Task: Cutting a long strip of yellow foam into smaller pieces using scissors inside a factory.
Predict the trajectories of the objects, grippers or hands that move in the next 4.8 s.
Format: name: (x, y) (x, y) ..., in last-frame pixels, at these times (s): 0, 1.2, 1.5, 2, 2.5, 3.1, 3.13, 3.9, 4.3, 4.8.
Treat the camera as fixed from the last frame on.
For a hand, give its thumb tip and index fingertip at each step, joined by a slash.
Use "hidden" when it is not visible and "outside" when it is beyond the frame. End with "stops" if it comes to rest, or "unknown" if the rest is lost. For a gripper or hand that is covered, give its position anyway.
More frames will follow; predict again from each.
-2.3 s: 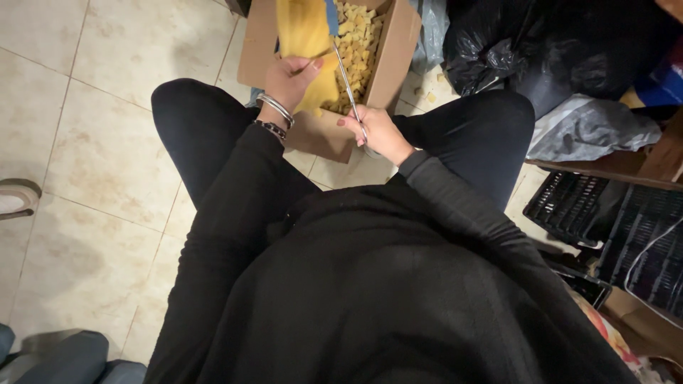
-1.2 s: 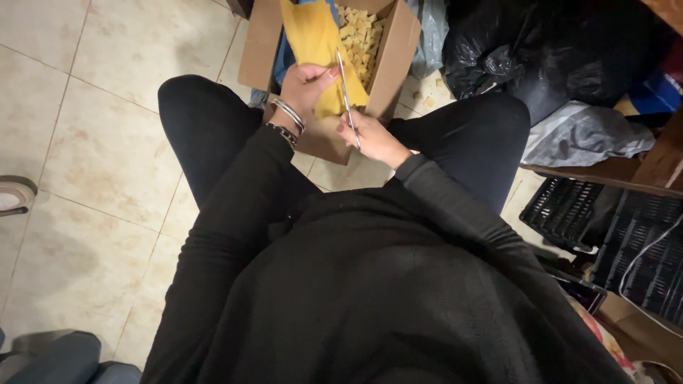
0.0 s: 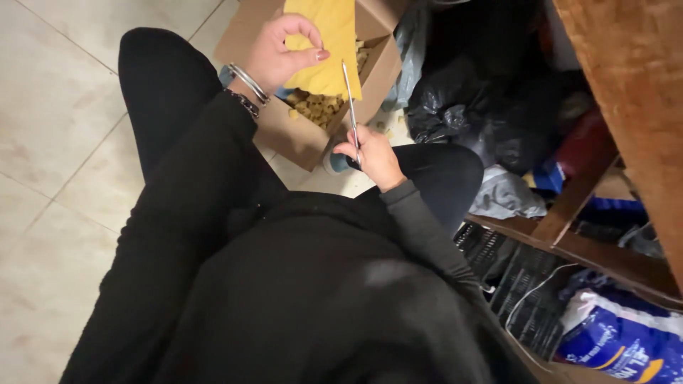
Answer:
metal scissors: (352, 113) (379, 94) (365, 109) (360, 98) (365, 116) (430, 86) (430, 87) (374, 107) (369, 109) (367, 96)
yellow foam sheet: (323, 41) (362, 58) (338, 76) (336, 107) (321, 84) (322, 85) (320, 75) (236, 80) stops
yellow foam strip: hidden hidden hidden hidden hidden (385, 101) (382, 100) (346, 60) (342, 56) (342, 53)
left hand: (324, 58)/(314, 52) (352, 100)/(348, 94) (339, 55)/outside (347, 86)/(346, 39) (335, 64)/(343, 44) (327, 82)/(337, 86) (326, 80)/(337, 79) (314, 53)/(319, 48) (309, 47)/(315, 38) (307, 41)/(312, 33)
right hand: (334, 152)/(354, 147) (356, 130)/(363, 117) (344, 148)/(363, 135) (342, 137)/(359, 126) (362, 166)/(360, 143) (380, 98)/(381, 94) (380, 97)/(381, 93) (356, 127)/(356, 122) (359, 123)/(346, 125) (351, 117)/(350, 131)

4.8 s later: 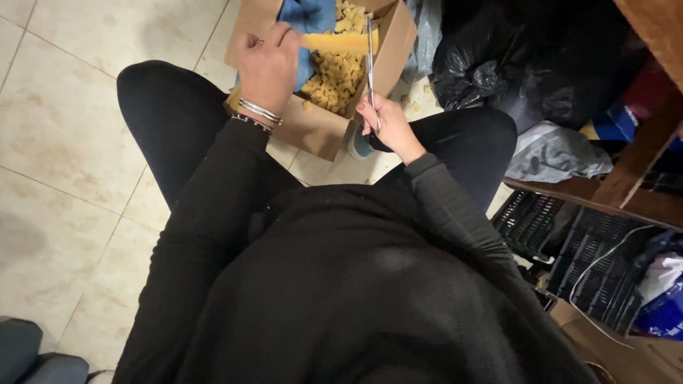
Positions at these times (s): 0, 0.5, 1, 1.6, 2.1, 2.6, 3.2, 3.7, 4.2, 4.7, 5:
metal scissors: (370, 77) (360, 94) (357, 98) (356, 88) (354, 90) (350, 97) (347, 95) (346, 96) (342, 97) (351, 92) (348, 100)
yellow foam sheet: (233, 99) (232, 99) (234, 99) (240, 101) (242, 103) (243, 104) (247, 102) (250, 101) (253, 102) (240, 102) (246, 102)
yellow foam strip: (331, 42) (321, 42) (322, 48) (328, 54) (333, 61) (332, 64) (334, 65) (335, 68) (330, 65) (326, 63) (333, 69)
left hand: (292, 41)/(295, 32) (285, 40)/(285, 41) (290, 43)/(292, 44) (302, 52)/(303, 49) (307, 61)/(308, 61) (311, 61)/(308, 66) (316, 66)/(314, 69) (322, 66)/(318, 72) (327, 71)/(323, 75) (313, 61)/(309, 61) (320, 68)/(320, 69)
right hand: (358, 103)/(362, 117) (354, 117)/(353, 132) (347, 114)/(352, 125) (347, 110)/(354, 125) (346, 111)/(345, 123) (345, 117)/(343, 133) (341, 115)/(346, 131) (339, 116)/(342, 132) (338, 121)/(340, 137) (340, 116)/(346, 128) (340, 123)/(340, 130)

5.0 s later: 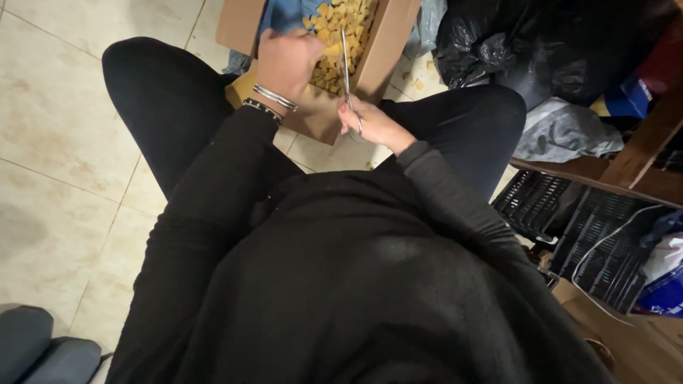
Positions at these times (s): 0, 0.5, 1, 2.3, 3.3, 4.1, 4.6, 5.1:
metal scissors: (347, 83) (349, 85) (340, 81) (381, 50) (347, 84) (346, 82) (344, 71) (349, 88)
yellow foam sheet: (240, 87) (236, 91) (291, 115) (335, 40) (301, 24) (319, 34) (327, 52) (324, 52)
yellow foam strip: (331, 50) (319, 44) (316, 52) hidden hidden hidden hidden hidden
left hand: (317, 50)/(316, 50) (309, 45)/(307, 44) (308, 51)/(316, 46) (340, 69)/(333, 34) (312, 36)/outside outside/(305, 2) (323, 26)/(321, 10) (314, 19)/(317, 20)
right hand: (339, 108)/(340, 115) (342, 105)/(345, 117) (335, 111)/(342, 121) (360, 84)/(358, 70) (343, 130)/(359, 119) (336, 127)/(353, 116) (334, 129)/(339, 100) (346, 128)/(338, 97)

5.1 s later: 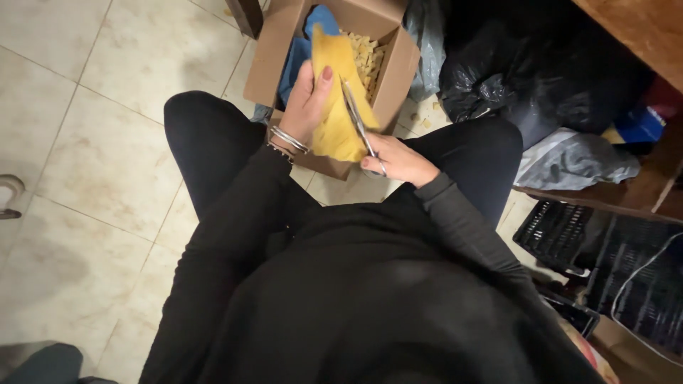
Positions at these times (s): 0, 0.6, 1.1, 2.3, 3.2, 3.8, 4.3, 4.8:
metal scissors: (362, 128) (358, 117) (418, 82) (432, 70) (370, 103) (368, 105) (367, 109) (362, 118)
yellow foam sheet: (338, 98) (345, 128) (334, 112) (288, 97) (271, 102) (279, 107) (289, 113) (285, 108)
yellow foam strip: hidden hidden (364, 99) (343, 44) (316, 68) (324, 79) (330, 83) (324, 79)
left hand: (329, 73)/(332, 74) (343, 126)/(362, 77) (337, 110)/(353, 82) (295, 66)/(290, 53) (272, 72)/(273, 62) (281, 84)/(284, 71) (296, 82)/(296, 76) (290, 79)/(292, 74)
right hand: (360, 162)/(354, 137) (347, 160)/(356, 145) (372, 123)/(394, 88) (399, 91)/(397, 92) (361, 127)/(365, 136) (358, 131)/(364, 140) (358, 131)/(358, 136) (355, 139)/(355, 148)

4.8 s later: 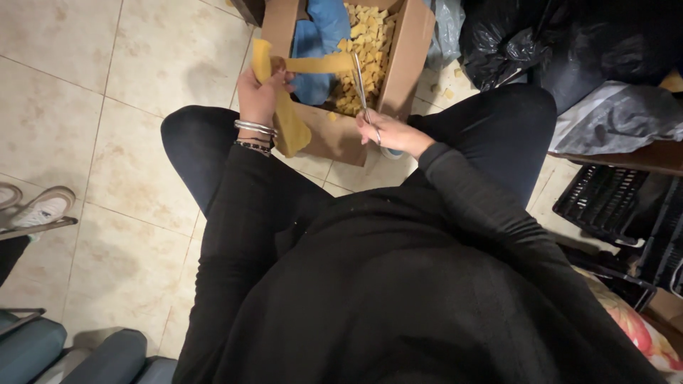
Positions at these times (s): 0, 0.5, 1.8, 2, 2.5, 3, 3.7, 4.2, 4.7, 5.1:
metal scissors: (363, 98) (356, 95) (368, 104) (367, 111) (360, 98) stops
yellow foam sheet: (281, 101) (282, 102) (313, 112) (316, 116) stops
yellow foam strip: (316, 64) (313, 69) (329, 80) (333, 85) (327, 76) (332, 73) (330, 72) (335, 74) (342, 82) (335, 76)
left hand: (281, 70)/(282, 64) (280, 68)/(280, 65) (301, 68)/(299, 71) (312, 70)/(310, 72) (319, 85)/(314, 79) (311, 70)/(305, 71) (313, 70)/(308, 74) (320, 73)/(315, 76) (335, 81)/(323, 74) (322, 78)/(312, 75)
right hand: (357, 122)/(360, 131) (354, 124)/(361, 131) (363, 134)/(376, 130) (362, 148)/(374, 124) (361, 132)/(373, 131) (354, 130)/(364, 130) (355, 125)/(367, 133) (362, 127)/(373, 132) (356, 131)/(370, 127) (365, 128)/(369, 131)

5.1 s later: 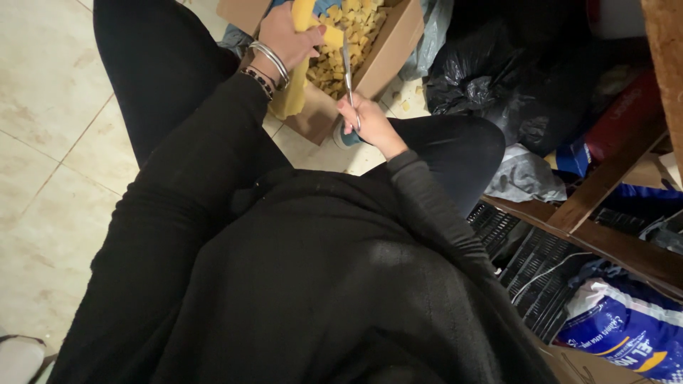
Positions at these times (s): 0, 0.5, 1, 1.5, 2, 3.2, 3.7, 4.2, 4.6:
metal scissors: (348, 79) (350, 77) (348, 81) (352, 85) (351, 82) (383, 51) (365, 100) (363, 87) (361, 89)
yellow foam sheet: (298, 66) (305, 68) (315, 74) (301, 69) (301, 72) (355, 40) (335, 18) (335, 15) (346, 24)
yellow foam strip: (333, 36) (337, 43) (341, 53) (338, 38) (335, 40) hidden hidden hidden hidden
left hand: (319, 31)/(309, 20) (328, 40)/(322, 34) (343, 47)/(335, 39) (325, 40)/(321, 35) (328, 36)/(321, 41) (363, 59)/(350, 9) (339, 46)/(341, 2) (340, 43)/(340, 3) (344, 56)/(344, 25)
right hand: (339, 105)/(340, 110) (336, 102)/(341, 112) (332, 106)/(337, 107) (341, 103)/(338, 114) (341, 100)/(340, 116) (346, 82)/(356, 74) (352, 141)/(364, 121) (344, 124)/(366, 116) (343, 126)/(361, 117)

